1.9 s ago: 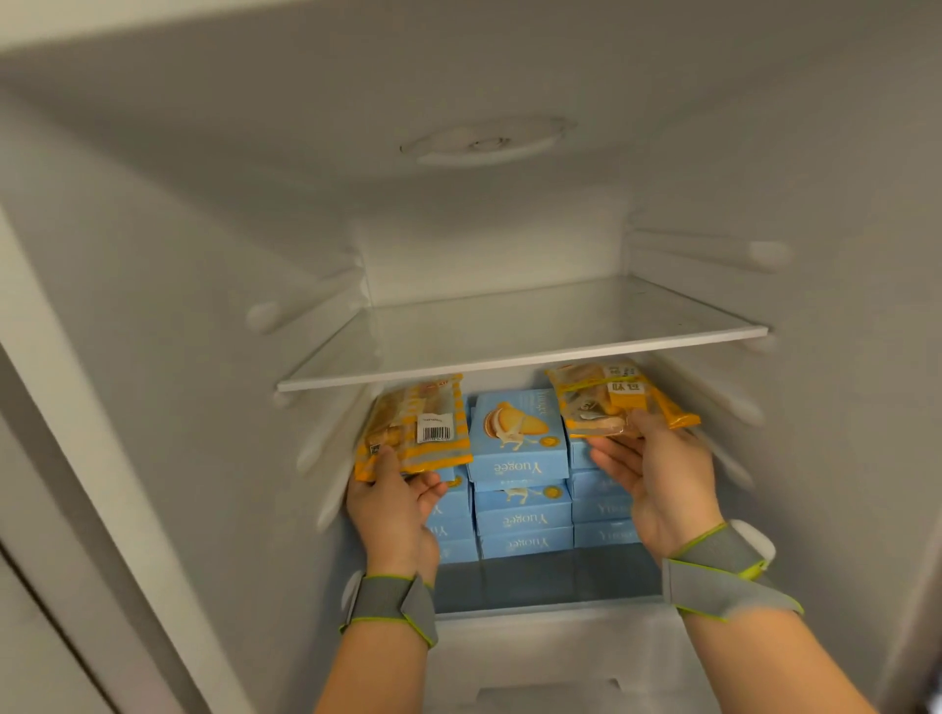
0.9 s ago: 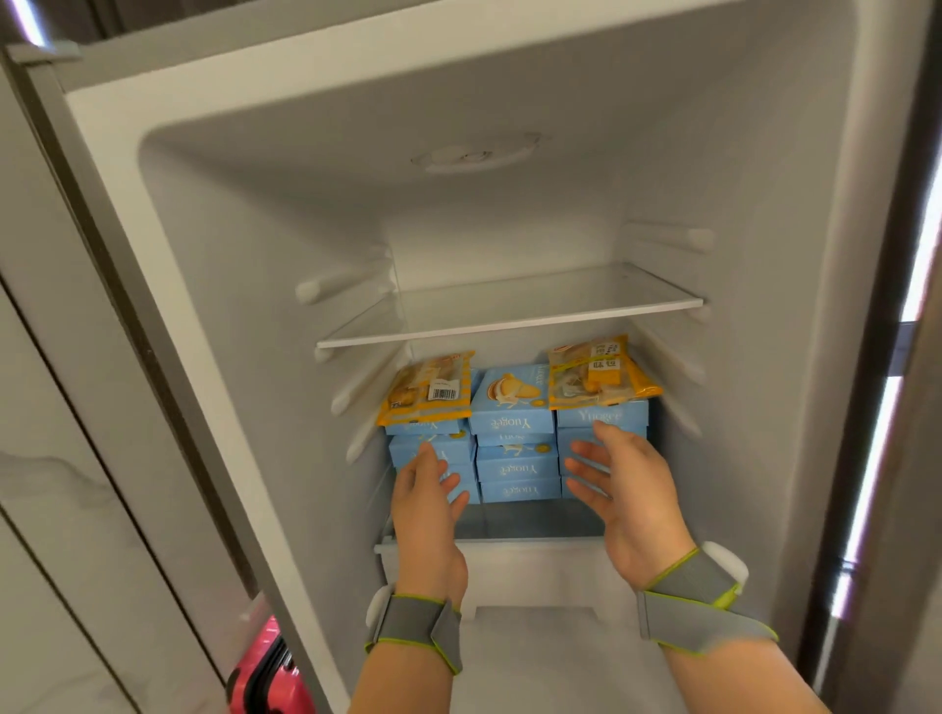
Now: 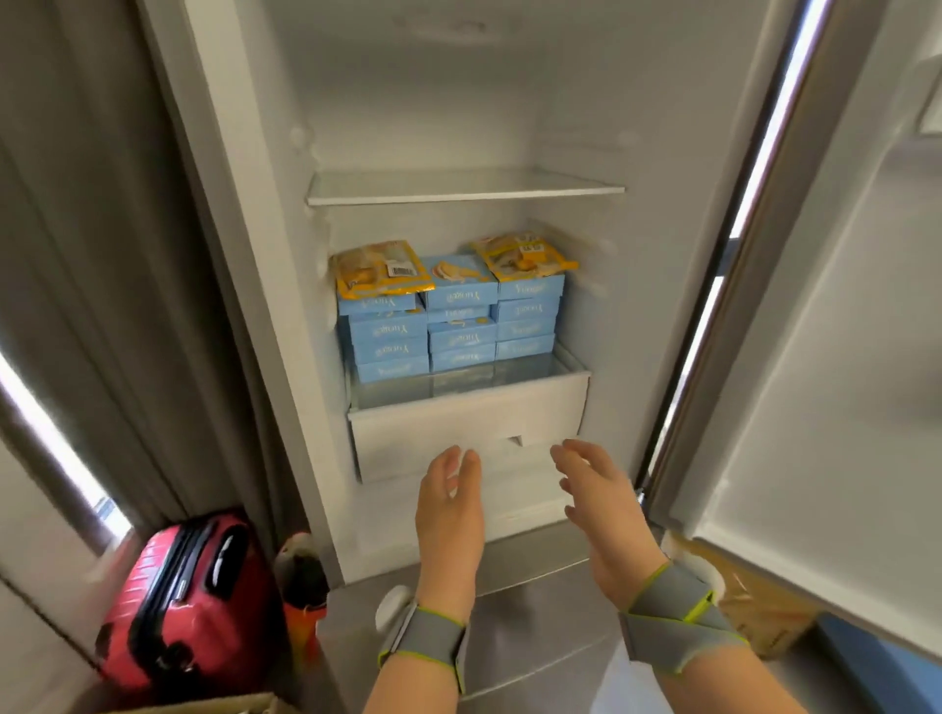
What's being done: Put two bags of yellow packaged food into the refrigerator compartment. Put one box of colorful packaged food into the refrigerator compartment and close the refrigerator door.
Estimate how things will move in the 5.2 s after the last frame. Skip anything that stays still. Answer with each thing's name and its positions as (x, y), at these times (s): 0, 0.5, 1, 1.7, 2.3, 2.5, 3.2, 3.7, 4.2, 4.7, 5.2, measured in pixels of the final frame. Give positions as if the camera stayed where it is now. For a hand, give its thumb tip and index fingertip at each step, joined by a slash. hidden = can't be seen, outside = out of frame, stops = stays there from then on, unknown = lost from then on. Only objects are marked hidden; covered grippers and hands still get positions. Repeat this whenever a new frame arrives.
left hand: (469, 452)/(460, 441) (809, 523)/(775, 491) unknown
right hand: (555, 446)/(556, 440) outside unknown

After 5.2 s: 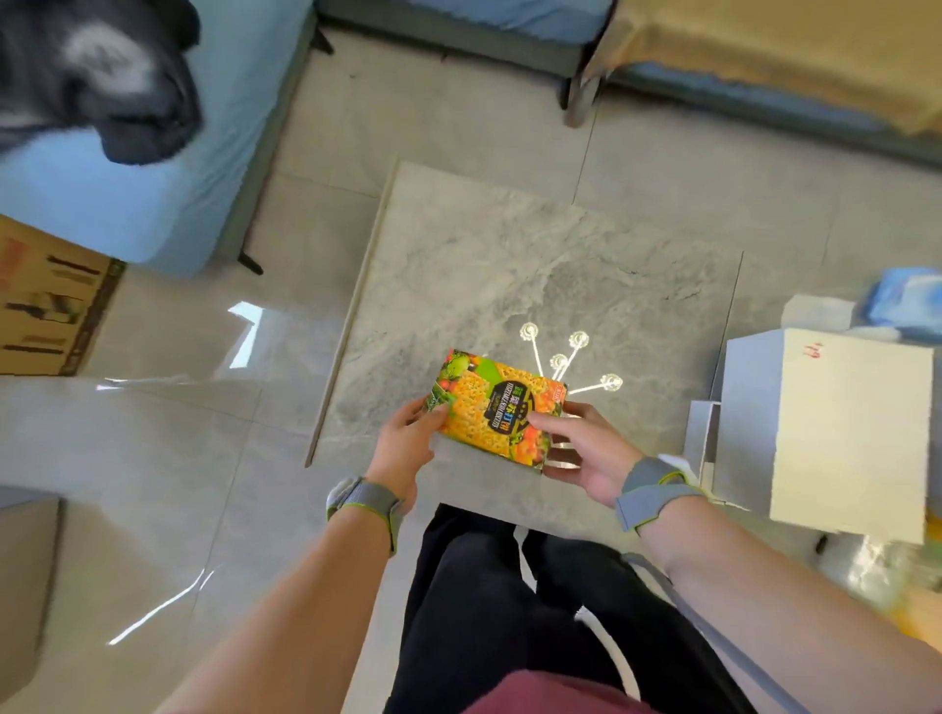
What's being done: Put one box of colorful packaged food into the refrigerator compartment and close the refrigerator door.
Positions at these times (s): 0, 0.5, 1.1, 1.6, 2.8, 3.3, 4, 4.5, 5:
colorful food box: (496, 409) (456, 343) outside hidden hidden hidden hidden hidden hidden
left hand: (444, 406)/(441, 401) (405, 369)/(389, 346) outside unknown
right hand: (523, 425)/(548, 411) (528, 374)/(548, 338) (115, 651)/(195, 430) unknown

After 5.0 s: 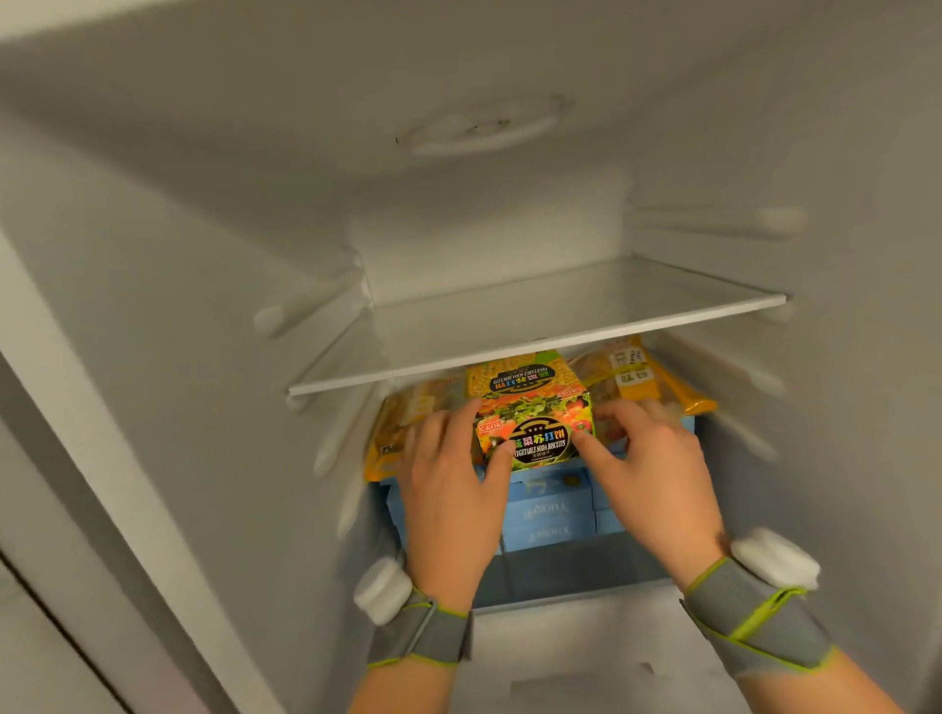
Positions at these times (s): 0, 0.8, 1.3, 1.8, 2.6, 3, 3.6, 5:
refrigerator door: outside outside outside outside outside outside outside (631, 421)
left hand: (507, 441)/(476, 397) (523, 456)/(484, 403) (599, 566)/(537, 504) outside/(551, 654) unknown
right hand: (578, 433)/(589, 417) (610, 451)/(613, 385) (678, 556)/(678, 482) outside/(789, 636) unknown

